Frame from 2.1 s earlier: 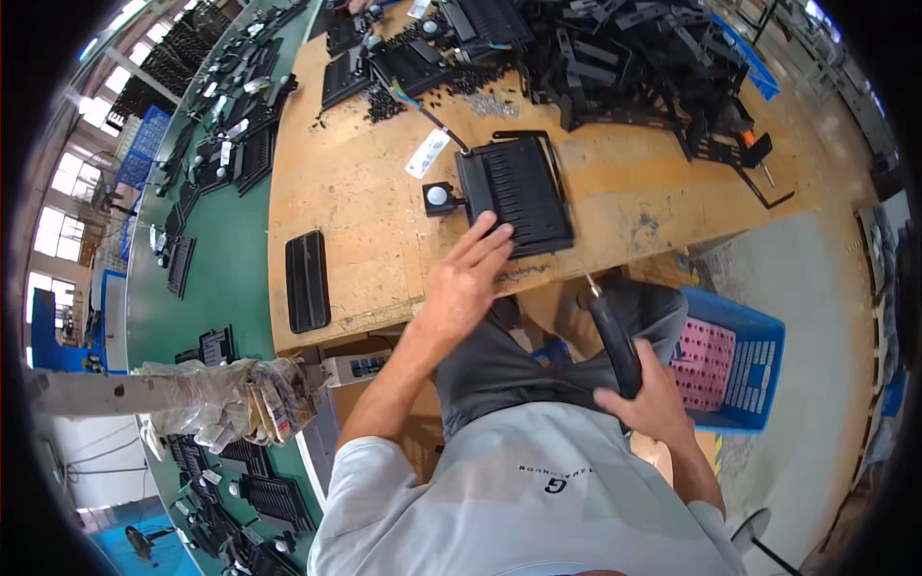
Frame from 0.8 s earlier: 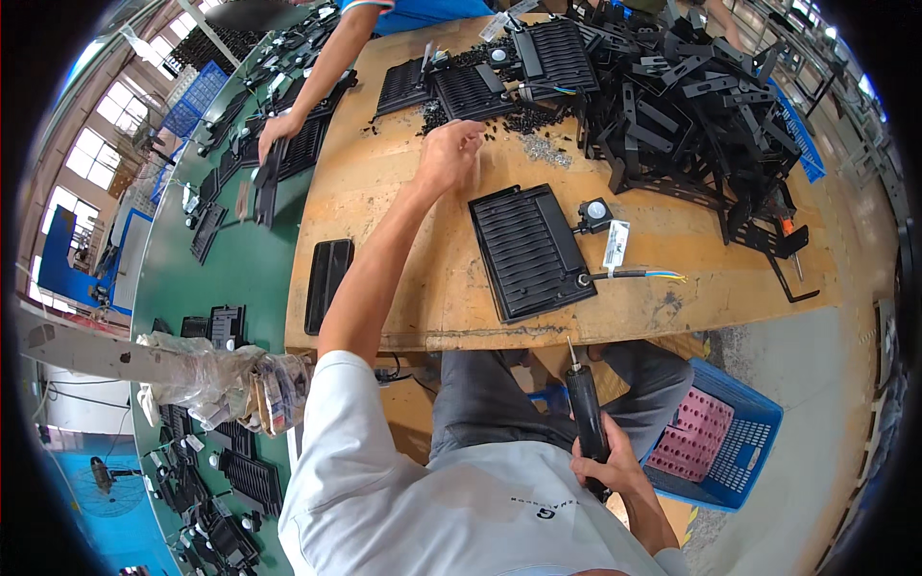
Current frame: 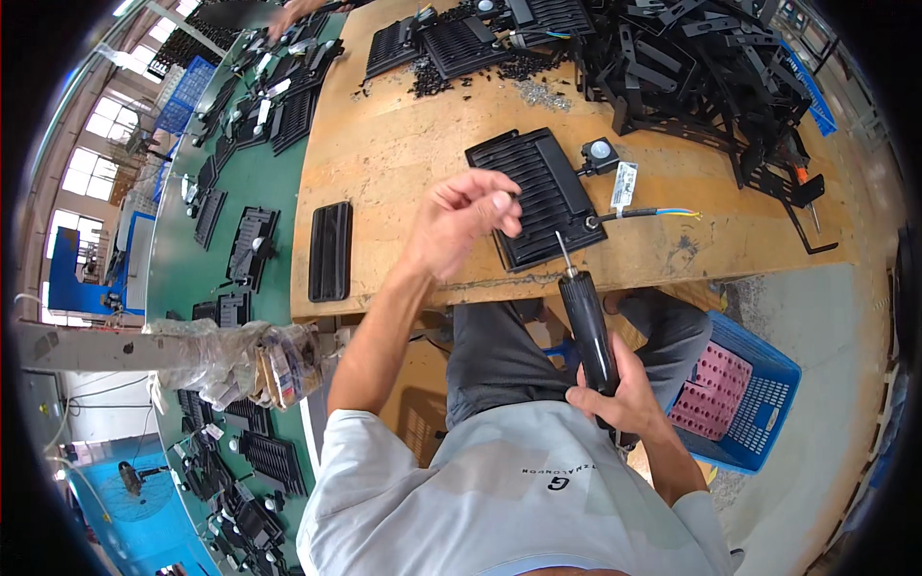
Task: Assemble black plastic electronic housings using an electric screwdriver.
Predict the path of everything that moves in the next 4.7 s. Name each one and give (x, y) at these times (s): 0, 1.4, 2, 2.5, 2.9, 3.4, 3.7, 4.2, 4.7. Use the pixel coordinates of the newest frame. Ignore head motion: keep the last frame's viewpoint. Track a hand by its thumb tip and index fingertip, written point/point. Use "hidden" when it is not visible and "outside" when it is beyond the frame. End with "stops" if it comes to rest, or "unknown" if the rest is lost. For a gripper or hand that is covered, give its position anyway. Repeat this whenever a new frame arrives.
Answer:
black electric screwdriver: (589, 334) (581, 348) (572, 329) (587, 351) (602, 367) (595, 357) (592, 349) (586, 346) (583, 345)
small black screw: (514, 197) (557, 244) (544, 228) (559, 256) (579, 272) (566, 268) (561, 261) (556, 256) (555, 255)
left hand: (504, 195)/(510, 185) (548, 242)/(561, 244) (536, 231)/(556, 236) (390, 107)/(391, 100) (387, 97)/(385, 94) (538, 222)/(535, 219) (543, 240)/(542, 235) (549, 241)/(547, 237) (547, 241)/(551, 240)
right hand: (566, 398)/(581, 352) (558, 405)/(565, 359) (546, 382)/(571, 347) (560, 401)/(583, 366) (573, 419)/(597, 377) (577, 408)/(590, 377) (573, 399)/(587, 372) (565, 396)/(583, 363) (562, 396)/(574, 363)

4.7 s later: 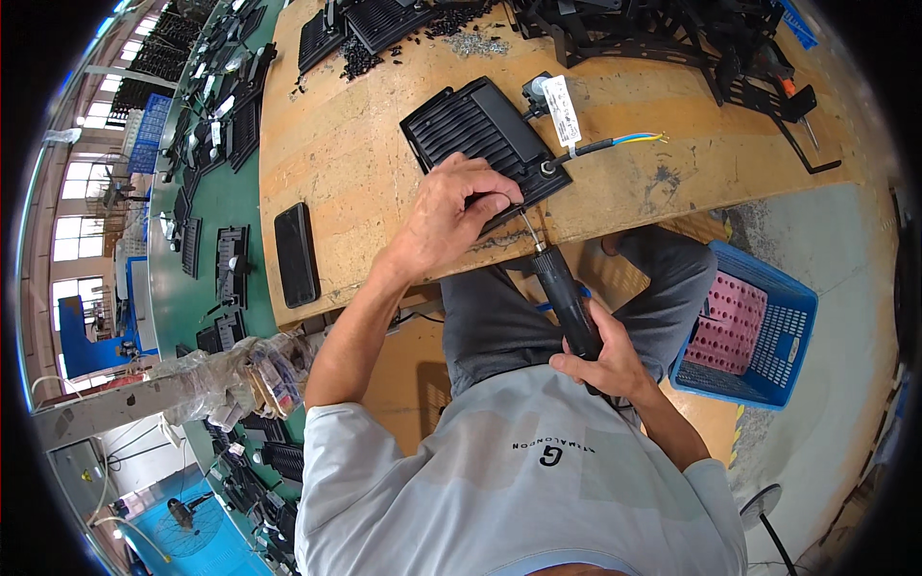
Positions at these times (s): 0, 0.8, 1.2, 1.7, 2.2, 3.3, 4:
black electric screwdriver: (568, 304) (570, 307) (571, 311) (583, 308) (587, 307) (656, 394) (631, 455)
black ribbed floodlight housing with sensor: (483, 150) (484, 153) (485, 154) (486, 154) (486, 158) (740, 289) (705, 336)
left hand: (505, 199)/(509, 197) (522, 169)/(544, 143) (526, 168)/(547, 147) (525, 168)/(549, 150) (525, 173)/(551, 155) (793, 279)/(775, 265) (710, 350)/(709, 347)
right hand: (551, 362)/(562, 323) (555, 362)/(558, 320) (557, 366)/(554, 315) (572, 365)/(568, 317) (571, 367)/(572, 318) (628, 423)/(651, 402) (622, 449)/(621, 456)

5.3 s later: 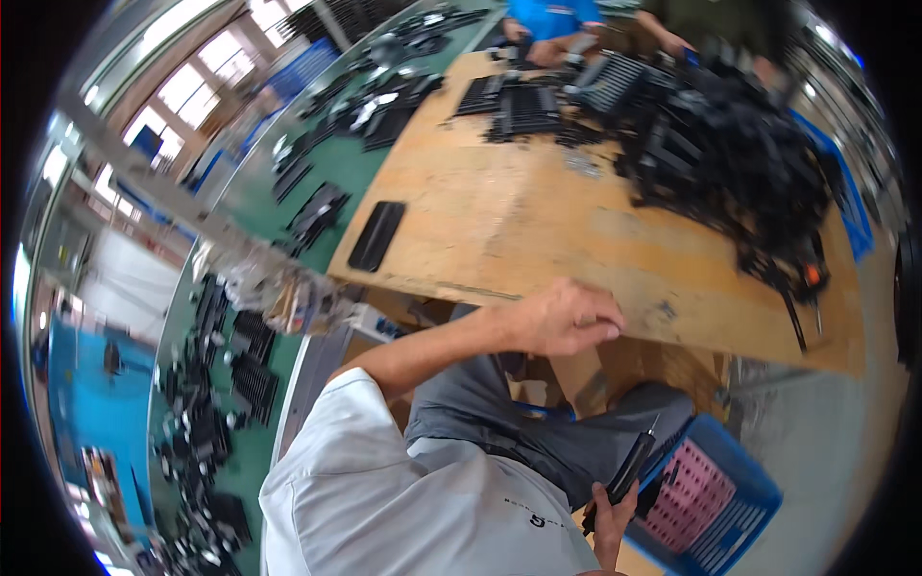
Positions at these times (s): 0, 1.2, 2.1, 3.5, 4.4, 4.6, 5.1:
black electric screwdriver: (625, 472) hidden hidden (623, 430) (627, 428) (630, 432) (684, 221)
black ribbed floodlight housing with sensor: (292, 180) (280, 180) (297, 191) (524, 237) stops
black U-shaped mounting bracket: hidden hidden hidden hidden (591, 56) (539, 78) (542, 108)
left hand: (608, 330)/(614, 325) (316, 175)/(306, 175) (312, 164)/(306, 171) (515, 221)/(528, 214) (575, 10)/(583, 24) (503, 18)/(523, 33) (484, 62)/(501, 65)
right hand: (596, 484)/(618, 477) (582, 403)/(619, 396) (599, 388)/(611, 375) (599, 438)/(615, 436) (604, 437)/(618, 431) (604, 442)/(619, 436) (607, 274)/(672, 197)

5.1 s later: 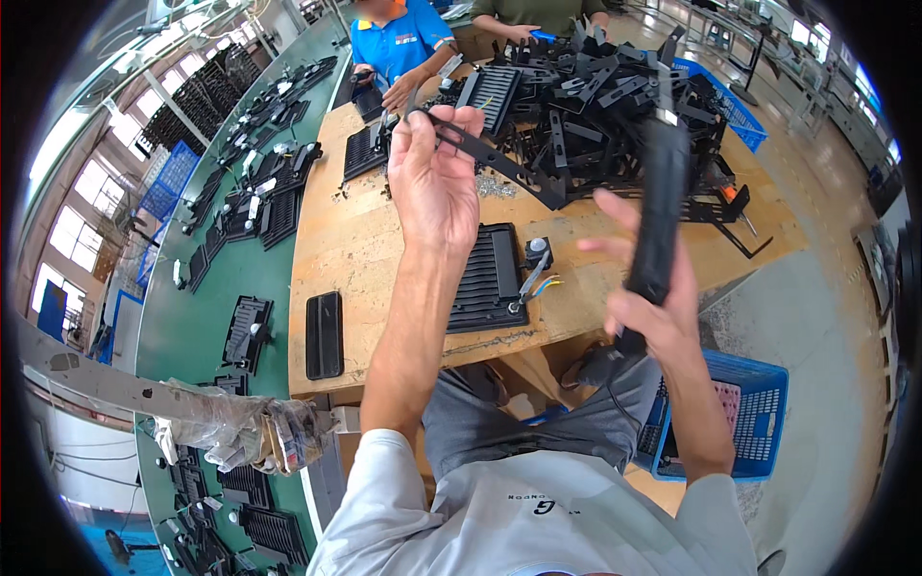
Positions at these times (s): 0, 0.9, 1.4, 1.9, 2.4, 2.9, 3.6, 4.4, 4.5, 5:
black electric screwdriver: (657, 223) (638, 229) (626, 234) (619, 241) (615, 246) (660, 334) (640, 372) (603, 411) (597, 417) (563, 410)
black U-shaped mounting bracket: (483, 151) (517, 226) (519, 241) (507, 241) (499, 233) (372, 263) (441, 279) (468, 273) stops
left hand: (411, 116)/(429, 115) (425, 205)/(482, 208) (426, 209)/(484, 224) (444, 218)/(509, 239) (452, 195)/(477, 199) (397, 184)/(402, 183) (458, 250)/(445, 232) (427, 201)/(428, 192) (427, 193)/(430, 183) (421, 192)/(426, 189)
right hand: (613, 295)/(633, 203) (659, 203)/(629, 214) (632, 210)/(613, 224) (639, 215)/(606, 238) (621, 225)/(596, 243) (658, 339)/(649, 325) (633, 386)/(629, 368) (586, 458)/(593, 414) (580, 462)/(588, 423) (552, 458)/(566, 425)

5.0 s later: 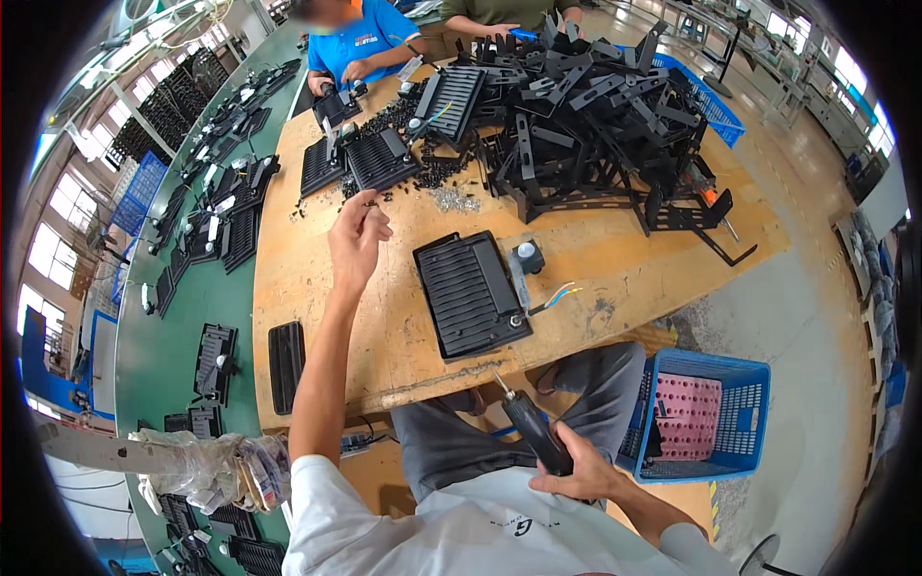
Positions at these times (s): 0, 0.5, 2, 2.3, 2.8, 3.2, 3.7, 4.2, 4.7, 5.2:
black electric screwdriver: (537, 433) (520, 397) (528, 418) (546, 433) (550, 436) (542, 427) (534, 427) (538, 411) (532, 415) (530, 416)
small black screw: (373, 203) (467, 319) (483, 346) (505, 358) (509, 360) (501, 352) (494, 357) (499, 336) (491, 338) (488, 338)
left hand: (378, 210)/(384, 205) (433, 322)/(445, 313) (410, 204)/(412, 197) (415, 191)/(417, 187) (440, 225)/(438, 225) (480, 342)/(480, 335) (477, 349)/(476, 346) (490, 326)/(487, 324) (483, 328)/(480, 326) (481, 334)/(482, 330)
right hand: (529, 484)/(542, 447) (509, 454)/(521, 409) (516, 469)/(525, 424) (530, 479)/(541, 434) (536, 479)/(549, 448) (529, 468)/(543, 445) (519, 468)/(524, 441) (523, 455)/(539, 429) (517, 459)/(532, 429) (517, 460)/(530, 429)

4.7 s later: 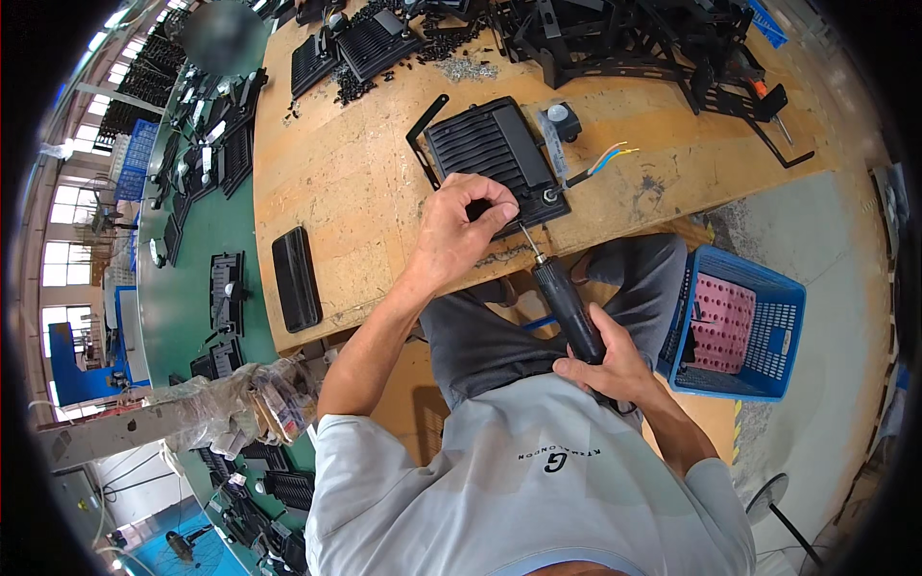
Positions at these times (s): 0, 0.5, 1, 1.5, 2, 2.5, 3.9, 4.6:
black electric screwdriver: (569, 312) (567, 314) (564, 318) (565, 316) (566, 317) (573, 320) (615, 336) (602, 338)
black ribbed floodlight housing with sensor: (494, 163) (494, 163) (494, 163) (494, 163) (494, 163) (491, 162) (431, 186) (484, 171)
black U-shaped mounting bracket: (429, 177) (429, 179) (432, 184) (435, 176) (432, 179) (438, 181) (394, 146) (542, 139)
left hand: (509, 211)/(506, 208) (506, 218)/(508, 212) (504, 234)/(508, 224) (513, 232)/(516, 224) (509, 232)/(508, 221) (495, 235)/(506, 216) (410, 255)/(375, 204) (408, 135)/(422, 97)
right hand: (553, 365)/(570, 329) (553, 366)/(567, 328) (547, 370)/(561, 340) (550, 365)/(558, 337) (550, 365)/(556, 324) (554, 362)/(562, 334) (595, 374)/(603, 337) (592, 402)/(586, 334)

